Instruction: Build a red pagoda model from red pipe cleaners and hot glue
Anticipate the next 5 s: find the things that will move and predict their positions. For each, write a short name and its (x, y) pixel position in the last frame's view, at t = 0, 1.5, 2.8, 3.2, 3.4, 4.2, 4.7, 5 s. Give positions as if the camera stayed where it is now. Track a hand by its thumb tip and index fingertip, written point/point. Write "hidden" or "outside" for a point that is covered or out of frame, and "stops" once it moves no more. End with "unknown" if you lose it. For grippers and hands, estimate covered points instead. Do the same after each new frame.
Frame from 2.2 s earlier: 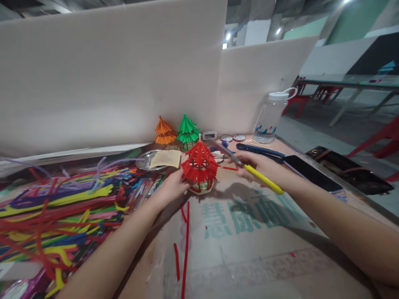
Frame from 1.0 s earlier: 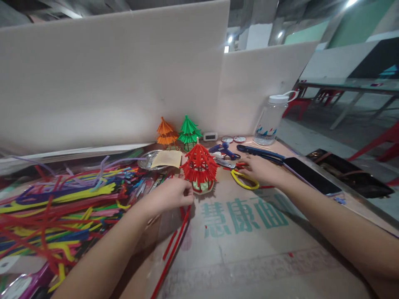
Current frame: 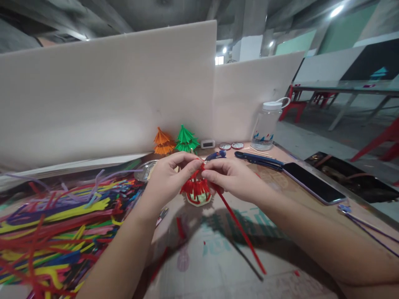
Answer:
red pipe cleaner pagoda: (197, 183) (197, 181) (195, 183) (189, 185) (189, 185) (188, 185) (183, 181) (182, 180)
long red pipe cleaner: (238, 224) (226, 204) (236, 212) stops
blue hot glue gun: (216, 155) (216, 155) (216, 155) (216, 158) (221, 151) (194, 159) (188, 170) (193, 173)
left hand: (200, 162)/(201, 164) (194, 160)/(195, 154) (188, 156)/(189, 157) (186, 158)/(187, 159) (185, 157)/(185, 159) (182, 157)/(182, 160) (175, 154)/(175, 156) (173, 153)/(173, 155)
right hand: (199, 175)/(204, 183) (207, 174)/(213, 181) (228, 161)/(231, 157) (221, 163)/(220, 157) (224, 157)/(225, 158) (216, 162)/(215, 160) (209, 180)/(214, 175) (209, 183)/(211, 175)

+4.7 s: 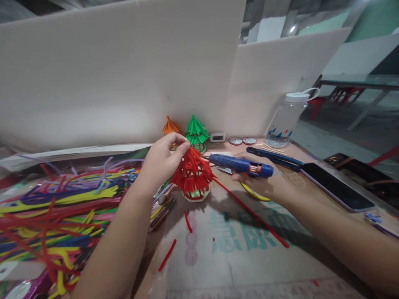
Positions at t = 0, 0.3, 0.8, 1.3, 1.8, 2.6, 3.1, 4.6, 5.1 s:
red pipe cleaner pagoda: (193, 174) (192, 173) (192, 175) (191, 175) (190, 175) (200, 183) (198, 180) (195, 177) (195, 177)
blue hot glue gun: (240, 165) (236, 169) (235, 168) (234, 169) (233, 169) (250, 165) (241, 164) (237, 169) (236, 170)
left hand: (188, 144)/(187, 147) (186, 143)/(186, 146) (188, 144)/(187, 148) (189, 145)/(188, 148) (187, 144)/(185, 148) (196, 149)/(192, 153) (193, 147)/(191, 151) stops
right hand: (225, 175)/(229, 170) (224, 178)/(225, 170) (223, 178)/(227, 171) (223, 180)/(226, 173) (222, 181)/(225, 174) (234, 180)/(234, 181) (230, 176)/(235, 166) (227, 180)/(232, 172) (227, 180)/(233, 173)

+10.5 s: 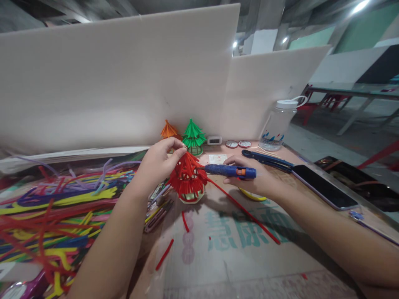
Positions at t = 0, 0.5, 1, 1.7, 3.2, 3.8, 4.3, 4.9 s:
long red pipe cleaner: (244, 211) (244, 211) (244, 211) (244, 211) (244, 211) (244, 211) (244, 211) (247, 198)
blue hot glue gun: (229, 171) (231, 170) (230, 171) (229, 170) (250, 145) (230, 150) stops
left hand: (185, 149)/(185, 151) (184, 149)/(184, 152) (187, 150)/(186, 154) (189, 151)/(187, 155) (184, 149)/(182, 153) (181, 149)/(176, 153) (184, 150)/(180, 153) (190, 151)/(190, 154)
right hand: (222, 181)/(224, 171) (223, 182)/(225, 174) (222, 182)/(220, 167) (221, 182)/(221, 169) (238, 155)/(238, 150) (229, 154)/(230, 153) (235, 160)/(237, 154) (224, 174)/(226, 178)

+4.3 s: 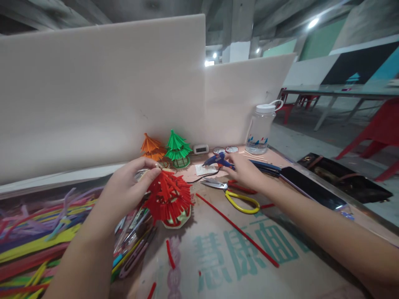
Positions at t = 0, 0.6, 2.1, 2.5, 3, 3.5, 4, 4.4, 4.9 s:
red pipe cleaner pagoda: (170, 199) (163, 213) (157, 215) (164, 214) stops
long red pipe cleaner: (237, 228) (237, 215) (216, 245) (217, 244) (216, 249) (214, 247) (210, 242) (209, 248) (209, 238)
left hand: (159, 170)/(157, 173) (166, 170)/(168, 173) (160, 167)/(164, 166) (173, 173)/(174, 174) (174, 176)/(175, 176) (174, 178)/(174, 178) (174, 179)/(173, 177) stops
right hand: (222, 170)/(223, 162) (211, 188)/(213, 192) (187, 200)/(197, 209) (190, 201)/(200, 209) (191, 202)/(198, 209) (190, 200)/(196, 208) (189, 202)/(197, 208) (186, 209)/(196, 211) (187, 204)/(196, 204)

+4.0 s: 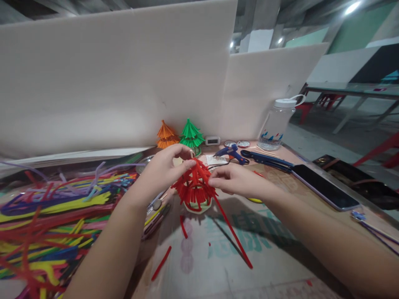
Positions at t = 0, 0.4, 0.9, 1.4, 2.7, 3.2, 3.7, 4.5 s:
red pipe cleaner pagoda: (196, 185) (195, 185) (194, 185) (195, 185) (203, 185) (203, 185) (202, 192) (200, 184)
long red pipe cleaner: (225, 217) (224, 221) (224, 214) (223, 213) (225, 218) (203, 235) (200, 241) (200, 241)
left hand: (194, 161)/(192, 159) (194, 162)/(193, 161) (192, 162)/(192, 160) (196, 162)/(192, 161) (196, 159)/(196, 158) (192, 155)/(194, 155) (186, 154)/(189, 154) (198, 203)/(198, 195)

